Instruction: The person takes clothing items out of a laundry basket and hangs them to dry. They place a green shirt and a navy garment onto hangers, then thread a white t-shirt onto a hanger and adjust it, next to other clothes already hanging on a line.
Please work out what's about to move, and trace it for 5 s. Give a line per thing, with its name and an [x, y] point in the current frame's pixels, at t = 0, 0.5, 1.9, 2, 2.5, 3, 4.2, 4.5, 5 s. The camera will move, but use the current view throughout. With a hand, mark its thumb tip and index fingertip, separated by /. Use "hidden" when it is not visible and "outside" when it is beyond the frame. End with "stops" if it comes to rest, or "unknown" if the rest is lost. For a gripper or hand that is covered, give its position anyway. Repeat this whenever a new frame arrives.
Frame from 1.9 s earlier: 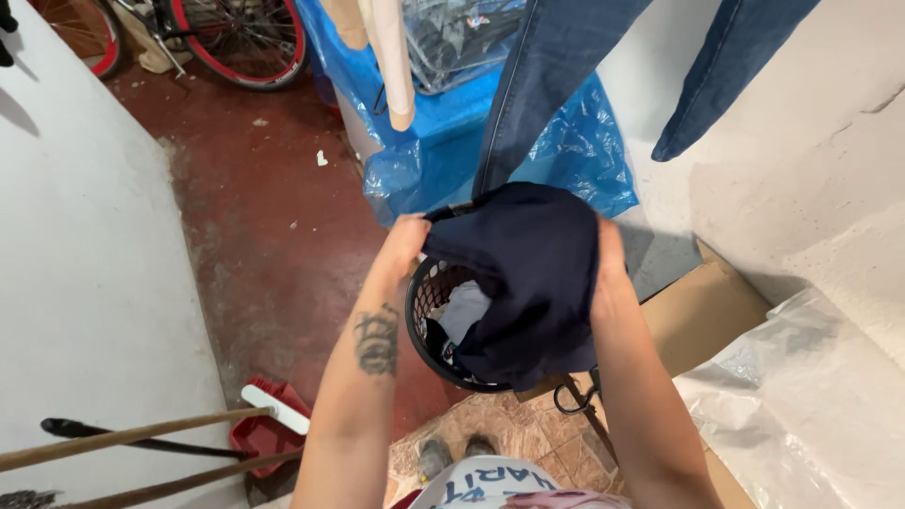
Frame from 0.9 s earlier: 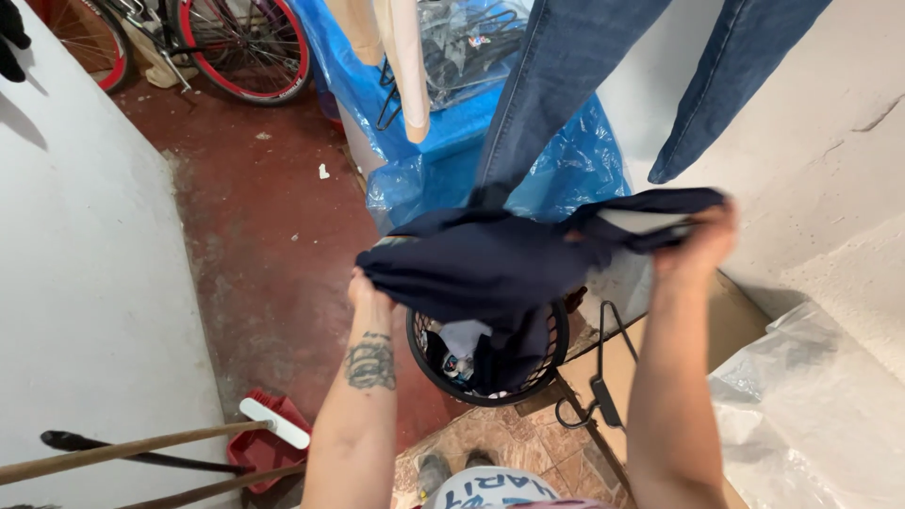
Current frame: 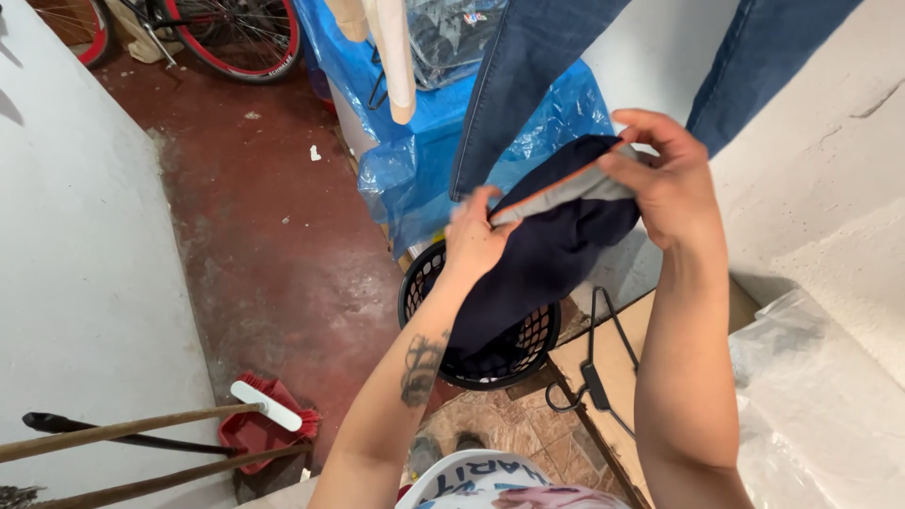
navy track pants with grey and orange stripes: [544, 247] [533, 239] [535, 288] [534, 283] [508, 241] [547, 241] [492, 268] [483, 304] [490, 322]
left hand: [526, 221]/[506, 195] [516, 208]/[524, 214] [510, 262]/[487, 227] [507, 273]/[491, 263] [463, 206]/[495, 208] [514, 220]/[513, 201] [465, 200]/[472, 199] [519, 249]/[504, 221] [506, 283]/[512, 259]
right hand: [597, 169]/[606, 125] [588, 194]/[610, 114] [577, 197]/[568, 175] [595, 196]/[587, 166] [544, 243]/[548, 231] [489, 262]/[491, 251] [483, 314]/[496, 283] [512, 266]/[511, 265] [560, 260]/[547, 261]

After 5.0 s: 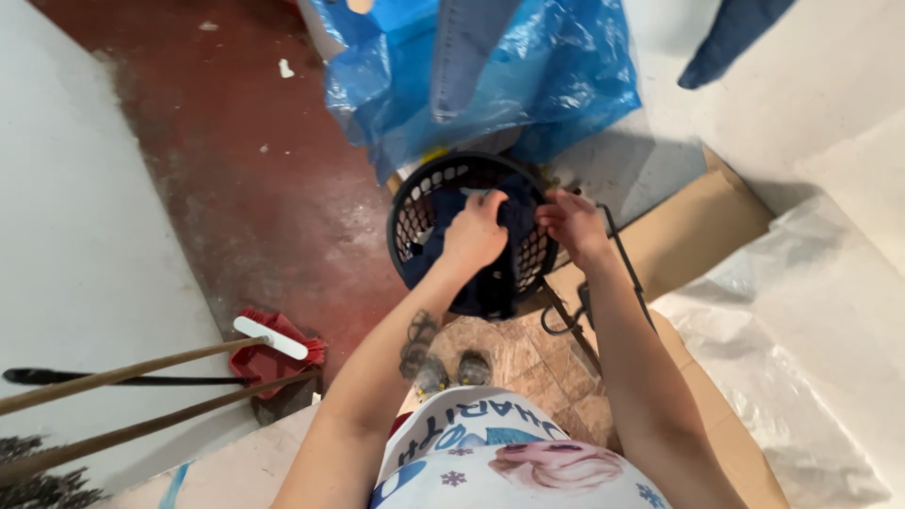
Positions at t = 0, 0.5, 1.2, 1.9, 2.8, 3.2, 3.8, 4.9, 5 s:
navy track pants with grey and orange stripes: [484, 271] [471, 225] [489, 249] [475, 238] [497, 233] [526, 244] [589, 53] outside [823, 14]
black plastic hanger: [601, 283] [607, 272] [598, 242] [665, 201] [582, 220] [666, 158] hidden hidden hidden
left hand: [498, 227]/[504, 199] [524, 203]/[524, 187] [503, 191]/[492, 187] [512, 133]/[500, 146] [462, 62]/[454, 50] [518, 129]/[479, 34] outside [395, 8]/outside outside
right hand: [559, 192]/[544, 194] [566, 301]/[586, 277] [577, 259]/[575, 254] [629, 220]/[605, 249] [555, 177]/[593, 215] [597, 48]/[585, 138] outside outside unknown

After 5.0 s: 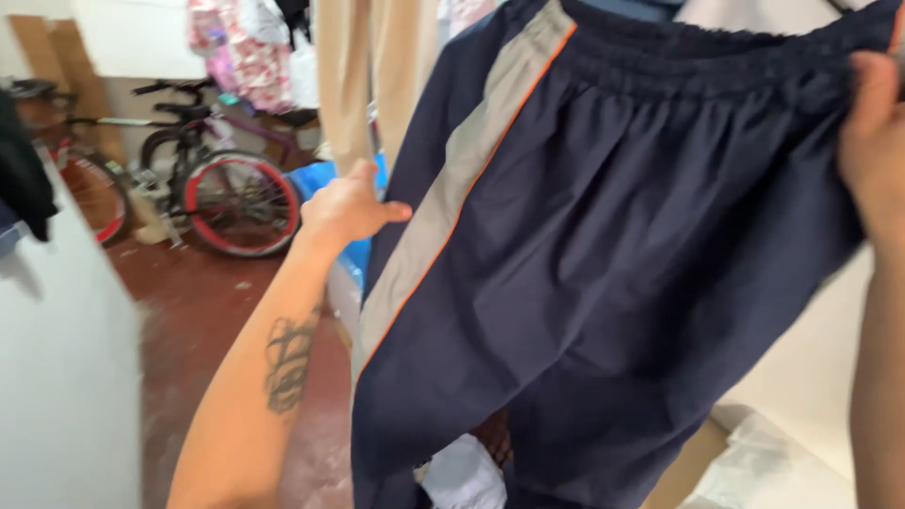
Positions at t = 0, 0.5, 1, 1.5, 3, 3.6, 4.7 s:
navy track pants with grey and orange stripes: [601, 254] [695, 320] [833, 380] outside outside outside [679, 397]
black plastic hanger: [707, 7] outside outside outside outside outside hidden
left hand: [408, 226]/[375, 188] [595, 72]/[582, 45] [741, 13]/[709, 21] outside outside [776, 235]/[770, 174] [422, 431]/[417, 419]
right hand: [877, 97]/[876, 88] outside outside unknown

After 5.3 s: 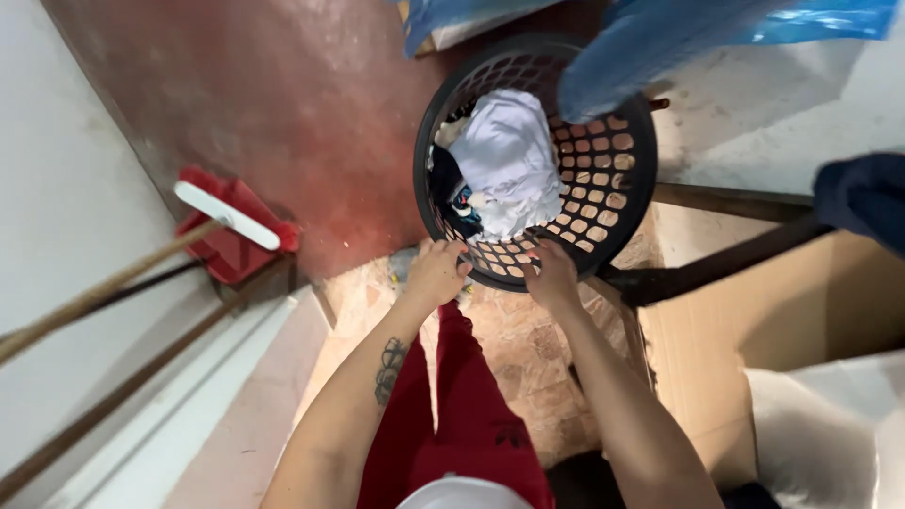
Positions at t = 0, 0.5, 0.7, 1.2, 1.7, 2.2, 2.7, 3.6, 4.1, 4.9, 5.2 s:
white t-shirt: [509, 158] [509, 158] [509, 158] [501, 172] [501, 200] [540, 236] [559, 264] [589, 329] [640, 264] [591, 296] [599, 277]
black laundry basket: [534, 163] [526, 169] [527, 169] [517, 170] [522, 182] stops
left hand: [470, 268]/[465, 251] [464, 237]/[457, 212] [461, 242]/[454, 221] [457, 238]/[451, 227] [529, 264]/[522, 241] [632, 323]/[644, 303] [638, 240]/[663, 238] outside [602, 298]/[586, 249] outside/[672, 461] [665, 412]/[675, 347]
right hand: [525, 264]/[529, 252] [492, 223]/[494, 219] [491, 195]/[492, 190] [521, 202]/[520, 201] [550, 242]/[553, 232] [660, 329]/[679, 269] [666, 433]/[665, 410] outside/[891, 425] outside [903, 453]/[858, 395] [900, 471]/[876, 418]

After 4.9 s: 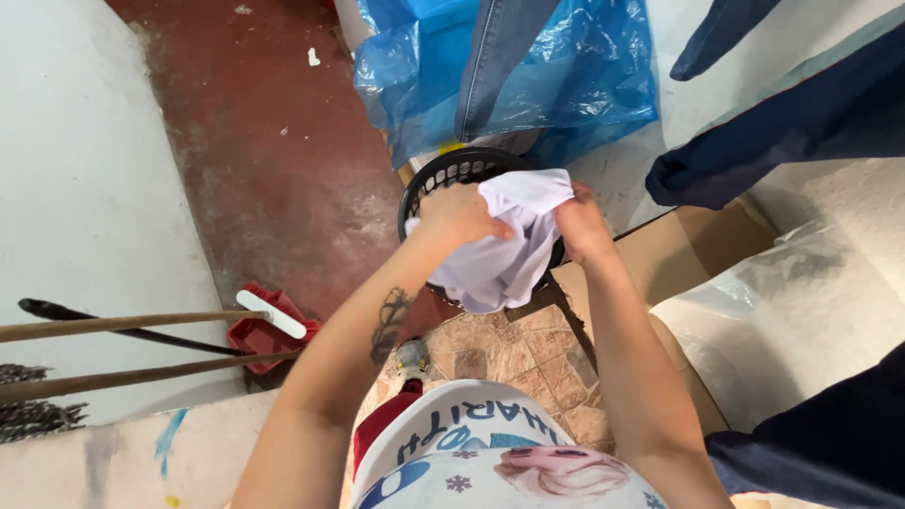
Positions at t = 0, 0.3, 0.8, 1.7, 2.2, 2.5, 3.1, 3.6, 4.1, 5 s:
white t-shirt: [502, 243] [509, 240] [493, 243] [487, 254] [487, 250] [493, 250] [495, 254] [478, 233] [496, 253] [536, 213]
left hand: [508, 241]/[474, 205] [489, 215]/[495, 202] [495, 180]/[500, 168] [480, 244]/[470, 234] [501, 202]/[505, 192] [490, 253]/[487, 241] [509, 254]/[519, 250] [499, 184]/[518, 197] [521, 205]/[522, 218] [521, 254]/[510, 202]
right hand: [545, 188]/[536, 183] [546, 193]/[538, 184] [542, 216]/[556, 203] [535, 219]/[527, 204] [511, 260]/[510, 218] [549, 215]/[532, 198] [527, 202]/[544, 178] [519, 233]/[511, 219] [558, 216]/[528, 211] [601, 105]/[588, 87]

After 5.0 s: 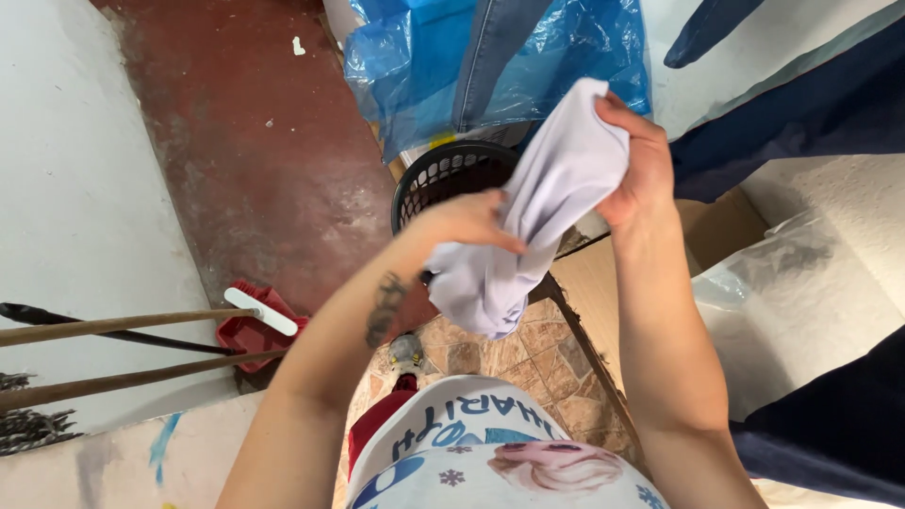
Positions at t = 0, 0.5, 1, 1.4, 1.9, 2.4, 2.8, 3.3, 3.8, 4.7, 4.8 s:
white t-shirt: [534, 212] [517, 222] [491, 212] [514, 249] [532, 226] [532, 234] [490, 279] [483, 259] [469, 269] [485, 260] [486, 260]
left hand: [519, 253]/[506, 200] [540, 163]/[535, 181] [518, 127]/[517, 133] [476, 186]/[463, 174] [502, 279]/[499, 259] [534, 263]/[523, 241] [544, 197]/[523, 220] [538, 219]/[526, 191] [521, 213]/[497, 204] [508, 218]/[504, 208] [514, 216]/[517, 207]
right hand: [603, 105]/[588, 86] [560, 177]/[586, 131] [532, 214]/[517, 211] [579, 180]/[540, 179] [636, 148]/[583, 149] [603, 143]/[568, 154] [556, 188]/[554, 176] [521, 217]/[516, 202] [501, 230]/[494, 224] [515, 197]/[510, 185] [516, 199]/[512, 187]

